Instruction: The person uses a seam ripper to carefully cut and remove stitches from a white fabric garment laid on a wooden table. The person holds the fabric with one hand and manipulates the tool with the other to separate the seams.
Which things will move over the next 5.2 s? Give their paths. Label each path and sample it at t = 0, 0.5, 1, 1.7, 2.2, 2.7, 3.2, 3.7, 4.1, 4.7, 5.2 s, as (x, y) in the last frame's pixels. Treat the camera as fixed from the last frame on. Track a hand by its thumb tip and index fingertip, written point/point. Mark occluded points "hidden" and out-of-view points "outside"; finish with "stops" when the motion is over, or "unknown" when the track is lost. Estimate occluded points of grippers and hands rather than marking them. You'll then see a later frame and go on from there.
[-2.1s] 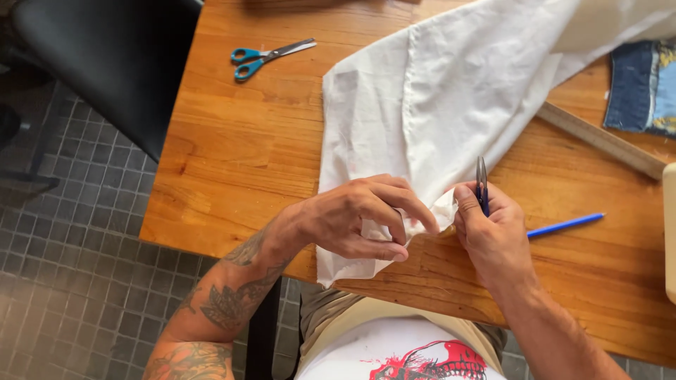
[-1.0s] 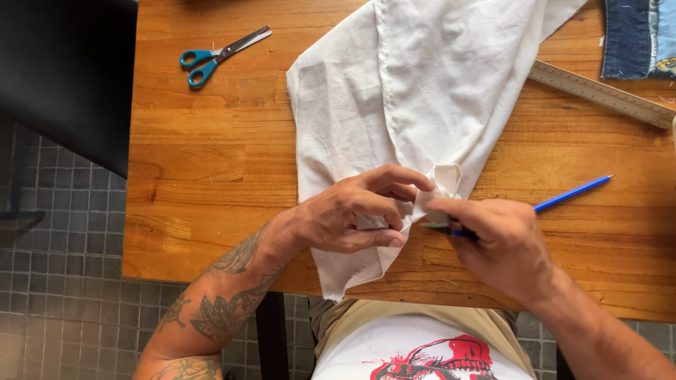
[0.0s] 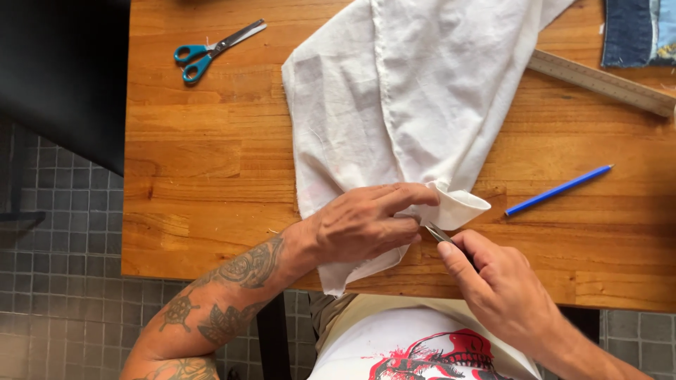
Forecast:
white fabric garment: (399, 111) (402, 116) (404, 118) (403, 118) (405, 118) (407, 118) (408, 118) (407, 118) (405, 119) (405, 119) (411, 120)
blue-handled thread snips: (446, 242) (445, 249) (449, 249) (449, 244) (451, 241) (446, 240) (445, 241) (443, 239) (441, 238) (441, 238) (488, 238)
left hand: (417, 232)/(410, 230) (424, 229)/(439, 209) (427, 232)/(444, 211) (425, 226)/(456, 207) (413, 224)/(458, 209) (424, 224)/(454, 209) (423, 224)/(457, 202) (431, 227)/(452, 204) (421, 223)/(456, 196) (421, 224)/(454, 198) (408, 238)/(391, 243)
right hand: (445, 249)/(453, 269) (437, 249)/(451, 268) (439, 246)/(453, 269) (441, 241)/(463, 269) (442, 240)/(464, 269) (442, 240)/(450, 262) (443, 242)/(447, 259) (441, 242)/(454, 266) (440, 242)/(452, 264) (442, 241)/(449, 262) (448, 238)/(468, 218)

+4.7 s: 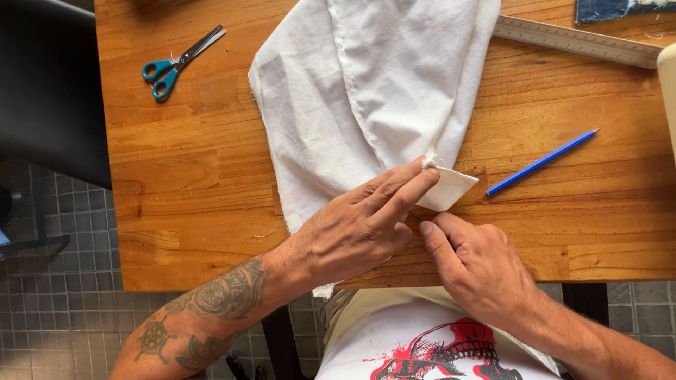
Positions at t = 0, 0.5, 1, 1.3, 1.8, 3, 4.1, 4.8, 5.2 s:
white fabric garment: (370, 108) (371, 109) (385, 90) (380, 72) (363, 69) (371, 62) (372, 73) stops
blue-handled thread snips: (428, 224) (469, 221) (422, 176) (430, 154) (428, 88) (383, 172) stops
left hand: (400, 213)/(428, 183) (383, 229)/(367, 237) (356, 223)/(350, 212) (377, 207)/(379, 202) (383, 205)/(377, 194) (362, 177)/(339, 172) (363, 181)/(339, 177) stops
right hand: (427, 227)/(439, 248) (429, 225)/(447, 201) (423, 186)/(410, 154) (425, 162)/(415, 150) (411, 106)/(414, 122) (383, 176)/(416, 192) (382, 176)/(401, 195) stops

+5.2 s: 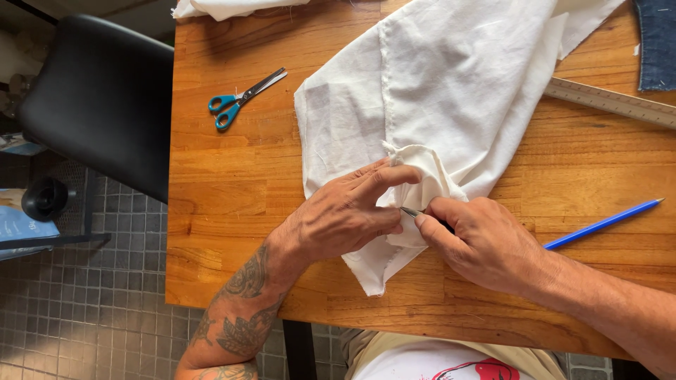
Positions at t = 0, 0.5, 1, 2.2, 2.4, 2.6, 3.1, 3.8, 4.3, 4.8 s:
blue-handled thread snips: (427, 217) (426, 217) (426, 218) (426, 218) (425, 218) (425, 218) (425, 217) (428, 216) (427, 217) (462, 155)
left hand: (406, 226)/(382, 220) (406, 228)/(385, 219) (404, 230)/(384, 222) (404, 232)/(383, 223) (403, 230)/(380, 222) (404, 231)/(381, 224) (405, 231)/(384, 223) (405, 232)/(381, 224) (404, 235)/(382, 226) (403, 226)/(391, 238)
right hand: (424, 217)/(438, 235) (423, 218)/(438, 233) (420, 217)/(437, 232) (421, 219)/(437, 234) (423, 218)/(438, 235) (424, 217)/(439, 233) (418, 219)/(438, 233) (421, 217)/(439, 234) (422, 220)/(439, 231) (417, 169)/(459, 173)

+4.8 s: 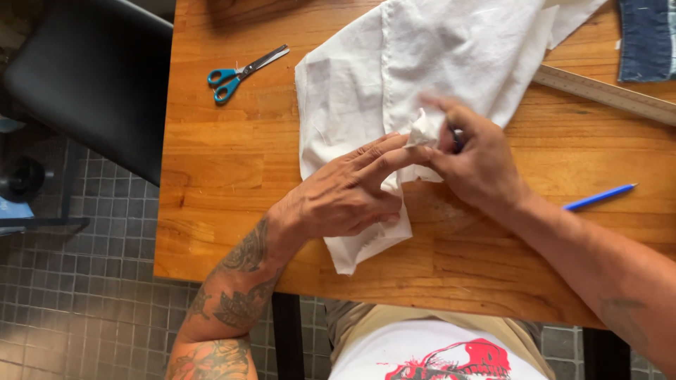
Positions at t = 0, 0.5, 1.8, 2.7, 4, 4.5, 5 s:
white fabric garment: (417, 97) (432, 102) (432, 91) (421, 95) stops
blue-handled thread snips: (456, 135) (515, 101) hidden (423, 182) stops
left hand: (398, 202)/(385, 213) (378, 220)/(370, 226) (404, 178)/(381, 179) (405, 173)/(384, 176) (405, 172)/(386, 179) (408, 176)/(388, 181) (403, 185)/(389, 186)
right hand: (413, 147)/(452, 152) (450, 114)/(496, 121) (489, 114)/(488, 133) (413, 185)/(414, 185) (414, 179)/(420, 199) stops

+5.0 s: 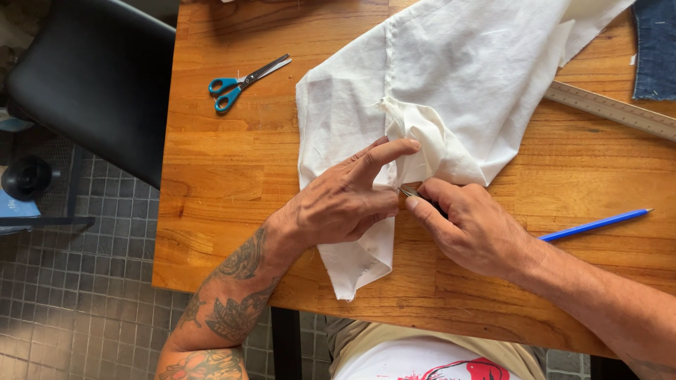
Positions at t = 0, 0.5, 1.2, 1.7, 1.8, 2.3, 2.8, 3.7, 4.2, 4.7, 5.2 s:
white fabric garment: (425, 112) (425, 112) (424, 113) (423, 116) (423, 118) (434, 124) (438, 130) (439, 107) (432, 102) stops
blue-handled thread snips: (421, 198) (421, 199) (421, 202) (446, 216) (438, 206) (453, 185) (455, 215) (479, 126) (420, 189) stops
left hand: (404, 202)/(390, 203) (400, 200)/(386, 203) (397, 204)/(384, 206) (394, 233)/(376, 229) (390, 234)/(374, 229) (382, 223)/(365, 225) (407, 235)/(392, 241) (381, 193)/(373, 200) (394, 183)/(381, 184) (387, 178)/(379, 192) (385, 179)/(378, 192)
right hand: (413, 198)/(425, 213) (414, 197)/(424, 214) (413, 200)/(425, 216) (423, 201)/(408, 180) (420, 203)/(407, 180) (452, 178)/(457, 177) (457, 204)/(442, 175) (458, 139)/(468, 113) (416, 196)/(426, 196) (412, 193)/(430, 204) (413, 191)/(432, 207)

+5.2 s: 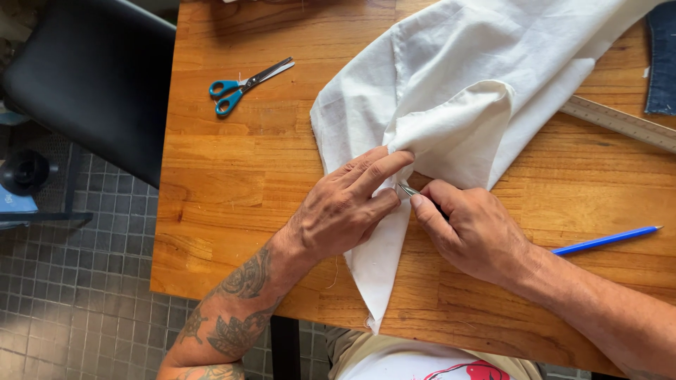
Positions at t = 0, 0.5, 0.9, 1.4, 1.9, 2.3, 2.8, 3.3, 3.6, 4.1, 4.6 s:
blue-handled thread snips: (424, 199) (421, 198) (422, 199) (421, 199) (421, 200) (420, 200) (422, 201) (420, 198) (420, 198) (430, 191) (495, 126)
left hand: (390, 190)/(383, 202) (388, 189)/(382, 203) (390, 194)/(385, 205) (389, 193)/(384, 205) (392, 193)/(383, 206) (388, 198)/(383, 209) (389, 201)/(381, 210) (391, 204)/(387, 213) (391, 203)/(388, 214) (391, 213)/(384, 221) (401, 214)/(382, 216)
right hand: (418, 201)/(437, 217) (418, 198)/(443, 219) (421, 197)/(449, 221) (420, 201)/(446, 222) (418, 202)/(443, 222) (418, 203)/(443, 221) (416, 201)/(441, 221) (413, 205)/(433, 210) (412, 203)/(431, 209) (415, 200)/(435, 202) (456, 121)/(467, 139)

